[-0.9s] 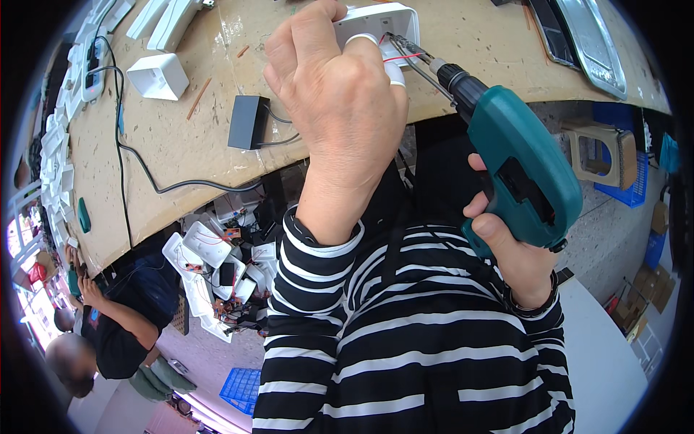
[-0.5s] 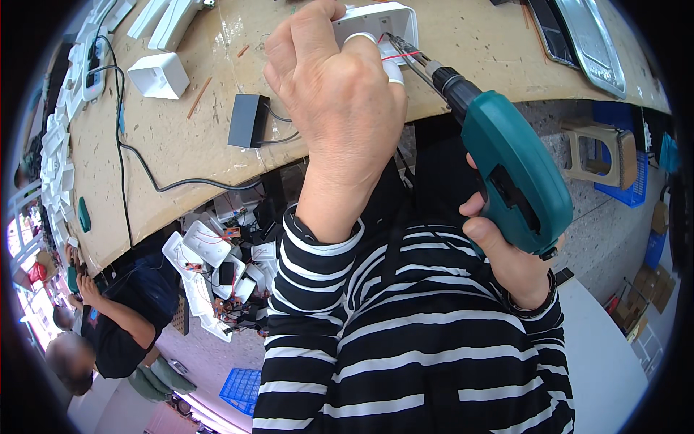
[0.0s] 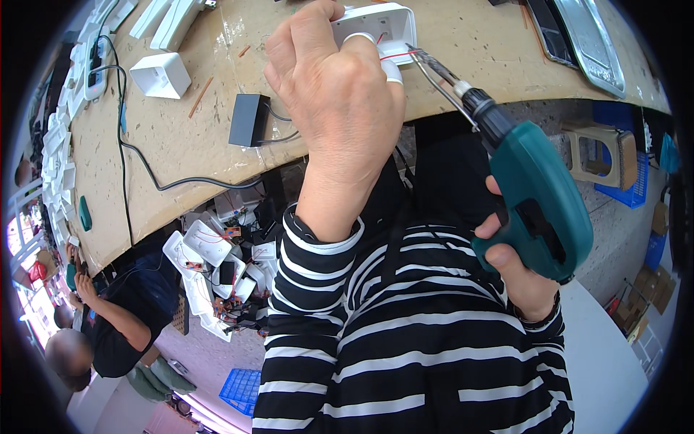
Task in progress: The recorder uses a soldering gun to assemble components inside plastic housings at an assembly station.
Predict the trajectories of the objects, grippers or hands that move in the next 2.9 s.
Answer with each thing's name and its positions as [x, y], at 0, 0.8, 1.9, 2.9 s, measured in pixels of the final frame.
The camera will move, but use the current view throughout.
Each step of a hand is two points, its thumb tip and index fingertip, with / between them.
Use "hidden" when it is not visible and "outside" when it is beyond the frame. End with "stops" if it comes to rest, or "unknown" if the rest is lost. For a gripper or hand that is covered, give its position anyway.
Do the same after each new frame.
teal soldering gun: [531, 190] [568, 193] [538, 204] [519, 164]
white plastic housing: [371, 29] [358, 38] [365, 37] [373, 31]
thin red wires: [393, 55] [363, 63] [382, 36] [377, 27]
left hand: [374, 59]/[367, 41] [379, 93]/[381, 85] [364, 53]/[352, 37] [375, 33]/[371, 23]
right hand: [478, 262]/[507, 178] [524, 254]/[559, 167] [488, 276]/[510, 189] [466, 239]/[493, 153]

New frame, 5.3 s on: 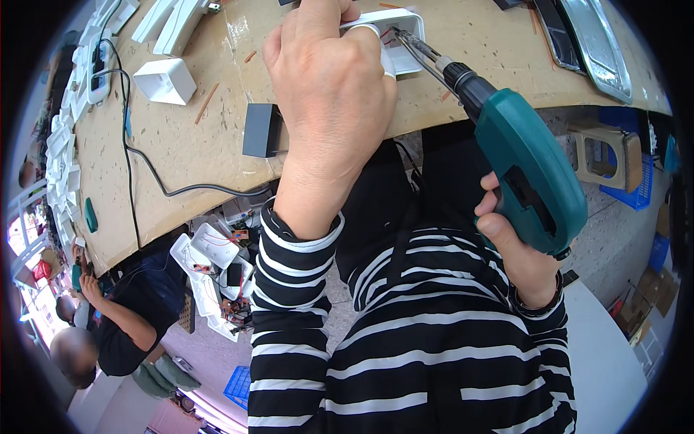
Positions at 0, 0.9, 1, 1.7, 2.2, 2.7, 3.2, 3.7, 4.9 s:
teal soldering gun: [522, 161] [521, 167] [522, 167] [518, 161] [514, 163] [518, 166] [512, 160] [515, 163] [564, 194]
thin red wires: [386, 35] [386, 34] [386, 34] [385, 34] [386, 35] [386, 33] [385, 33] [386, 32] [375, 44]
left hand: [370, 45]/[368, 40] [372, 43]/[366, 39] [373, 42]/[367, 38] [371, 45]/[365, 41] [372, 45]/[366, 42] [371, 43]/[365, 40] [371, 44]/[365, 41] [370, 41]/[364, 38] [377, 54]/[364, 21]
right hand: [475, 220]/[496, 170] [474, 229]/[498, 161] [475, 229]/[497, 160] [471, 222]/[493, 155] [470, 219]/[490, 164] [469, 225]/[489, 162] [466, 220]/[486, 156] [466, 223]/[489, 157] [518, 243]/[542, 163]

